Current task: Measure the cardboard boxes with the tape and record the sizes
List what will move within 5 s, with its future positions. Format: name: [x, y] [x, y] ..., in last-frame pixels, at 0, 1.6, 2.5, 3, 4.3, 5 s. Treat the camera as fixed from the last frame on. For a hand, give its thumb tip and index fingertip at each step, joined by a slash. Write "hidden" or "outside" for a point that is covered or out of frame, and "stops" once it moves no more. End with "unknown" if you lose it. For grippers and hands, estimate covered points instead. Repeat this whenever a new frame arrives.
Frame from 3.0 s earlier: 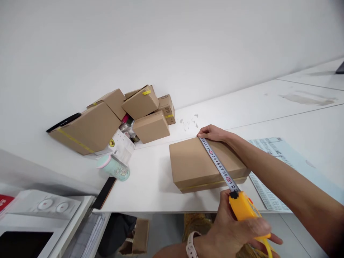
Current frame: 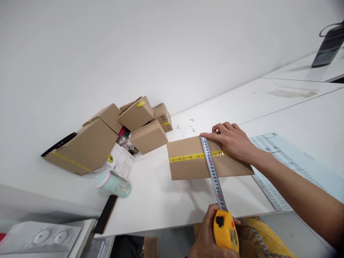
brown cardboard box with yellow tape: [207, 158] [176, 154] stops
yellow tape measure: [226, 231] [226, 243] [217, 207] [214, 202] hidden hidden
light blue printed report sheet: [290, 168] [290, 168] [290, 168] [291, 167] [199, 179] [194, 184]
black and clear pen: [267, 171] [267, 171] [267, 171] [271, 159] [259, 164] [204, 158]
left hand: outside/[231, 219] outside/[221, 217] [219, 222]/[216, 194] [268, 229]/[251, 199] [178, 187]/[165, 175] [185, 195]/[169, 167]
right hand: [218, 136]/[202, 135] [266, 151]/[251, 138] [270, 186]/[265, 181] [274, 169]/[275, 172] [272, 166]/[268, 156] [206, 163]/[203, 152]

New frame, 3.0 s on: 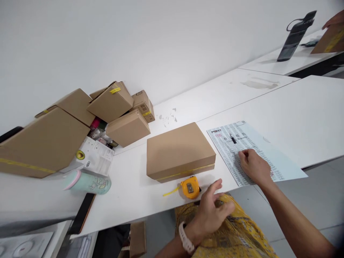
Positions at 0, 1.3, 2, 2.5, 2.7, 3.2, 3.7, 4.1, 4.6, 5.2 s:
light blue printed report sheet: [252, 152] [172, 172] [173, 177] [180, 173] [183, 188] [189, 177] [188, 177] [187, 178] stops
black and clear pen: [238, 145] [232, 154] [180, 149] [186, 148] [186, 147] [201, 123] [190, 125] [189, 124] [185, 120] [186, 120]
left hand: [231, 204]/[220, 181] [154, 180]/[143, 168] [161, 187]/[144, 161] [192, 184]/[184, 153] [185, 150]/[186, 144] [187, 142]/[182, 126] [186, 137]/[182, 125] stops
right hand: [240, 153]/[241, 155] [237, 153]/[235, 143] [183, 153]/[181, 142] [188, 155]/[185, 144] [187, 154]/[184, 143] [204, 116]/[197, 113] [184, 123]/[188, 130] [185, 129]/[190, 131] [187, 131]/[192, 134] [187, 132]/[192, 134]

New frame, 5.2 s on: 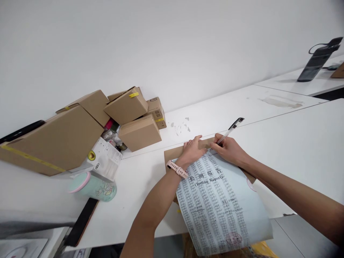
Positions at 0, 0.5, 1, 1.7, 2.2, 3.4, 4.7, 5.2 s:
light blue printed report sheet: [220, 203] [221, 202] [221, 201] [221, 201] [221, 202] hidden [224, 205] [259, 192]
black and clear pen: [227, 133] [227, 133] [229, 132] [231, 130] [229, 131] [230, 130] [285, 227] [306, 201]
right hand: [211, 145]/[217, 147] [211, 144]/[218, 147] [212, 144]/[218, 146] [214, 143]/[219, 146] [213, 144]/[220, 146] [214, 144]/[220, 145] [250, 192]/[259, 204] unknown

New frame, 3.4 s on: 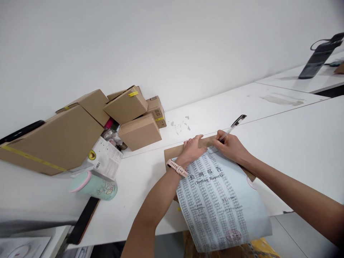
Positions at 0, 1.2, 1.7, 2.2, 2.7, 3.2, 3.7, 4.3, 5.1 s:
yellow tape measure: hidden hidden [222, 220] [214, 211] [215, 211] [244, 231] [222, 235] [200, 218] [164, 180]
light blue printed report sheet: hidden [245, 226] [286, 202] [306, 191] [309, 213] stops
black and clear pen: [230, 129] [286, 226] [307, 199] [321, 182] [253, 176] [263, 187] stops
right hand: [214, 142]/[220, 144] [250, 191]/[259, 202] unknown

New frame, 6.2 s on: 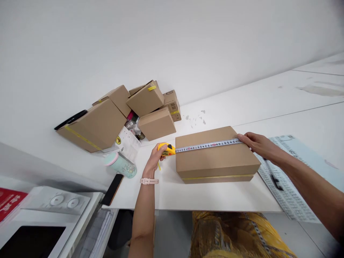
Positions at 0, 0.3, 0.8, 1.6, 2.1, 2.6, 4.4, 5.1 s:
brown cardboard box with yellow tape: [215, 155] [215, 155] [215, 155] [215, 155] [215, 155] [226, 161] [223, 152] [214, 149]
yellow tape measure: [167, 149] [167, 149] [206, 216] [253, 210] [183, 200] [175, 178] hidden [236, 232]
left hand: [166, 144]/[168, 145] [167, 144]/[168, 146] [211, 225]/[215, 195] [262, 208]/[251, 197] [188, 203]/[179, 181] [175, 179]/[172, 165] unknown
right hand: [237, 134]/[243, 145] [236, 134]/[244, 145] [224, 119]/[233, 127] [205, 130]/[217, 132] [267, 131]/[253, 137] [248, 137]/[248, 134] [241, 126]/[223, 120] unknown

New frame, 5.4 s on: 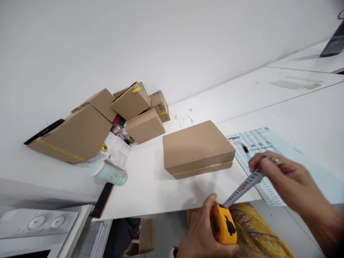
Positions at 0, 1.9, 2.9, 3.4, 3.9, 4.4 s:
light blue printed report sheet: [277, 163] [281, 160] [204, 169] [208, 170] stops
black and clear pen: [249, 155] hidden [223, 134] [213, 120] [215, 119] [213, 115]
left hand: outside/[214, 197] [249, 171]/[248, 170] [192, 126]/[190, 124] [195, 129]/[194, 127] stops

